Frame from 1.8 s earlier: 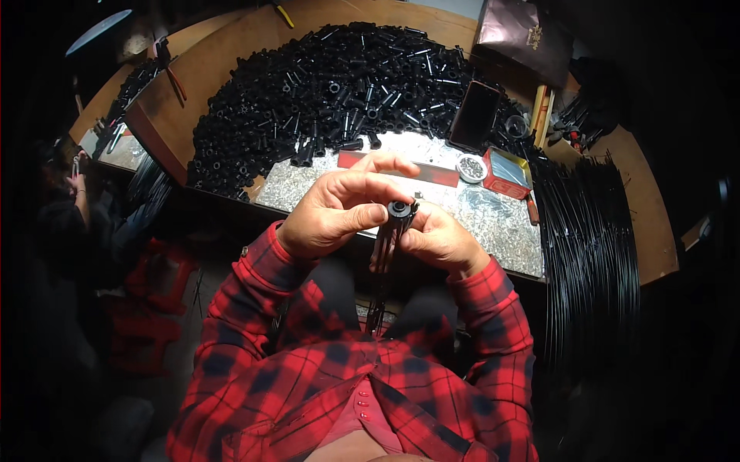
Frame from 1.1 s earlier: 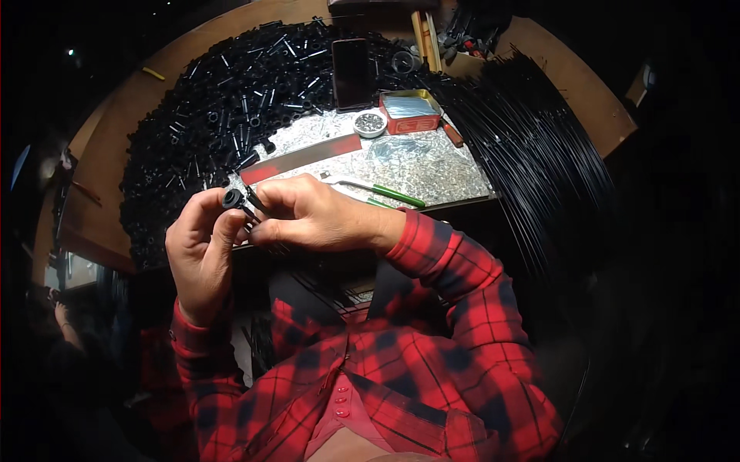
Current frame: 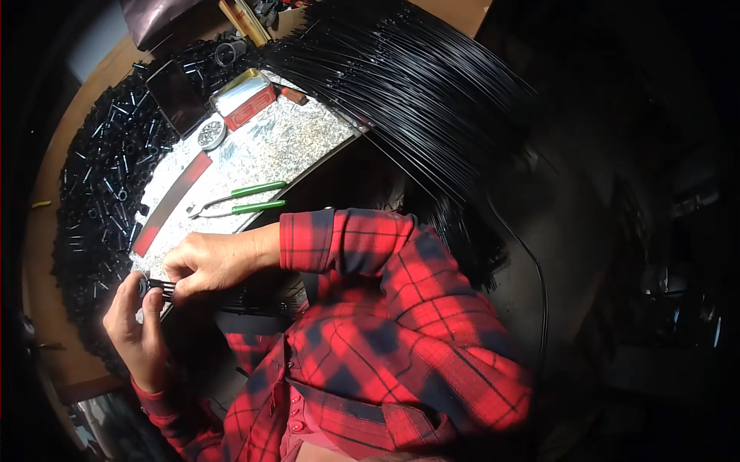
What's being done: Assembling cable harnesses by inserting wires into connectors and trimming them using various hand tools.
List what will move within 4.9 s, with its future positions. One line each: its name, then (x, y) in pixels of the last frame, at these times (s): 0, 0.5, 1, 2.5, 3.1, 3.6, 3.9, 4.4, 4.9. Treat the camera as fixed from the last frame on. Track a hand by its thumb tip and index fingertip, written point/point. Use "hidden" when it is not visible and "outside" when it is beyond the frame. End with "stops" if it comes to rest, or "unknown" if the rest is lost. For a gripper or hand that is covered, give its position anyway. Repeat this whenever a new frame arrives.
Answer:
black rib assembly with round plastic hub: (156, 288) (167, 301) hidden (184, 309) (194, 309) (215, 324) (207, 321) stops
green-handled cutting pliers: (236, 201) (236, 201) (236, 201) (203, 231) (227, 261) (278, 306) (269, 299) (275, 298) (259, 282)
left hand: (151, 294)/(143, 278) (156, 295)/(149, 280) (137, 315)/(132, 299) (217, 308)/(181, 290) (217, 292)/(197, 291) (253, 341)/(231, 311) (241, 323)/(223, 311) (235, 324)/(217, 309) (242, 328)/(215, 293)
right hand: (183, 302)/(188, 288) (180, 311)/(187, 293) (196, 256)/(194, 233) (207, 218)/(199, 209) (235, 241)/(237, 227) (304, 329)/(303, 320) (289, 293)/(276, 273) (287, 297)/(283, 282) (288, 270)/(251, 271)

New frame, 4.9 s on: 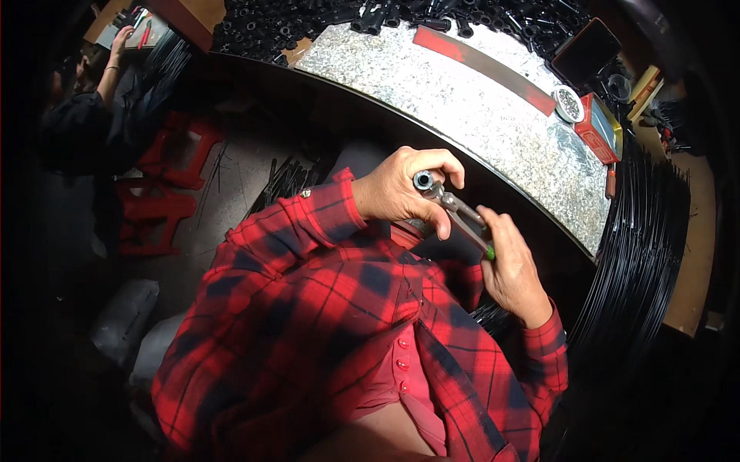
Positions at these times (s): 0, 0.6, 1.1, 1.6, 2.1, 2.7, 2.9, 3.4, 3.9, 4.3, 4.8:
black rib assembly with round plastic hub: (423, 181) (419, 180) (424, 184) (419, 177) (406, 200) (398, 189) (390, 173) (408, 179) (403, 184) (406, 183) (397, 177)
green-handled cutting pliers: (467, 224) (461, 225) (469, 223) (527, 138) (559, 80) (555, 81) (566, 78) (531, 141) (509, 184) (494, 199) (484, 202)
left hand: (444, 248)/(455, 185) (447, 243)/(451, 174) (453, 244)/(453, 171) (453, 237)/(450, 153) (435, 269)/(446, 172) (426, 256)/(437, 163) (427, 228)/(424, 143) (447, 240)/(440, 144) (445, 235)/(439, 143) (446, 236)/(435, 138) (441, 231)/(431, 137)
right hand: (491, 255)/(485, 218) (463, 249)/(469, 225) (475, 244)/(480, 232) (554, 187)/(556, 179) (572, 102)/(575, 99) (571, 103)/(571, 99) (567, 97)/(571, 103) (489, 147)/(478, 152) (432, 189)/(432, 184) (424, 193)/(423, 187) (407, 190)/(415, 181)

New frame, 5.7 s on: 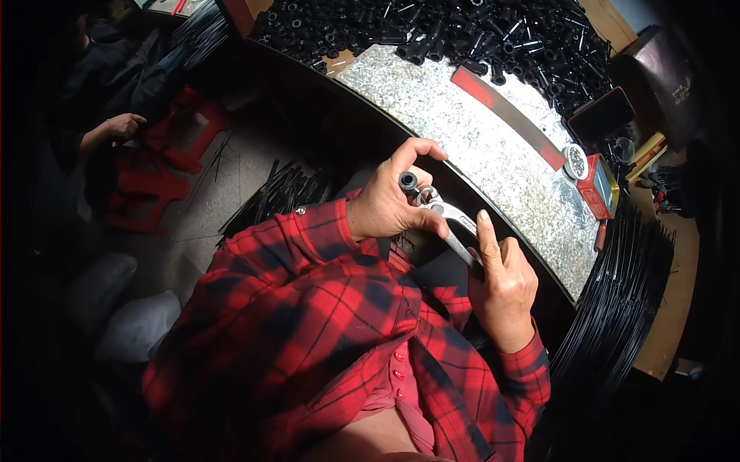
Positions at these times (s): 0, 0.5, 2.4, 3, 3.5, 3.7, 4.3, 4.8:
black rib assembly with round plastic hub: (408, 181) (416, 191) (417, 199) (195, 126) hidden hidden hidden hidden
green-handled cutting pliers: (461, 232) (470, 232) (460, 252) (522, 201) (540, 188) (538, 200) stops
left hand: (446, 242)/(441, 158) (457, 248)/(449, 169) (451, 241)/(456, 180) (95, 58)/(143, 24) (281, 92)/(282, 99) (301, 127)/(299, 134) (304, 139)/(289, 124) (372, 155)/(369, 137)
right hand: (482, 259)/(484, 212) (495, 255)/(495, 215) (494, 281)/(489, 237) (534, 220)/(553, 189) (540, 227)/(556, 201) (549, 234)/(564, 208) (602, 285)/(610, 289) (598, 289)/(610, 294)

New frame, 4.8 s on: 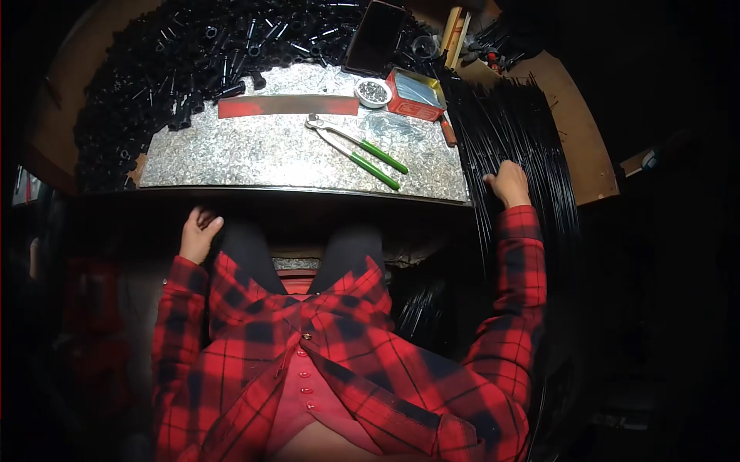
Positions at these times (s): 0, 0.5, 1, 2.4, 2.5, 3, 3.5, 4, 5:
bunch of thin black metal ribs: hidden (518, 128) (490, 143) (353, 57) (349, 53) (348, 56) (328, 65) (256, 83) (275, 143)
left hand: (216, 219)/(207, 205) (224, 229)/(219, 211) (232, 230)/(228, 212) (293, 177)/(273, 135) (290, 175)/(273, 136) (296, 161)/(259, 97) (309, 158)/(253, 76) (246, 85)/(232, 54) (274, 93)/(288, 80)
right hand: (487, 176)/(503, 172) (521, 146)/(530, 151) (495, 164)/(504, 167) (371, 79)/(377, 86) (374, 73)/(377, 81) (363, 79)/(379, 76) (338, 97)/(351, 69) (284, 140)/(297, 90) (295, 220)/(301, 228)

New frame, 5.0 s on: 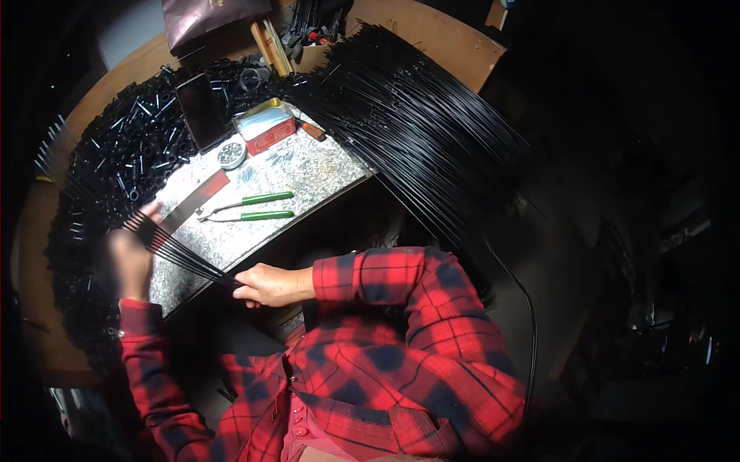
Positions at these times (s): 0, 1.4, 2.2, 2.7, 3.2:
bunch of thin black metal ribs: (179, 254) (202, 255) (200, 219) (214, 244) (194, 250)
left hand: (152, 223)/(154, 207) (233, 284)/(203, 240) (240, 271)/(208, 230) (248, 273)/(213, 230) (229, 285)/(199, 241)
right hand: (236, 295)/(247, 296) (461, 27)/(493, 27) (526, 87)/(527, 71) unknown

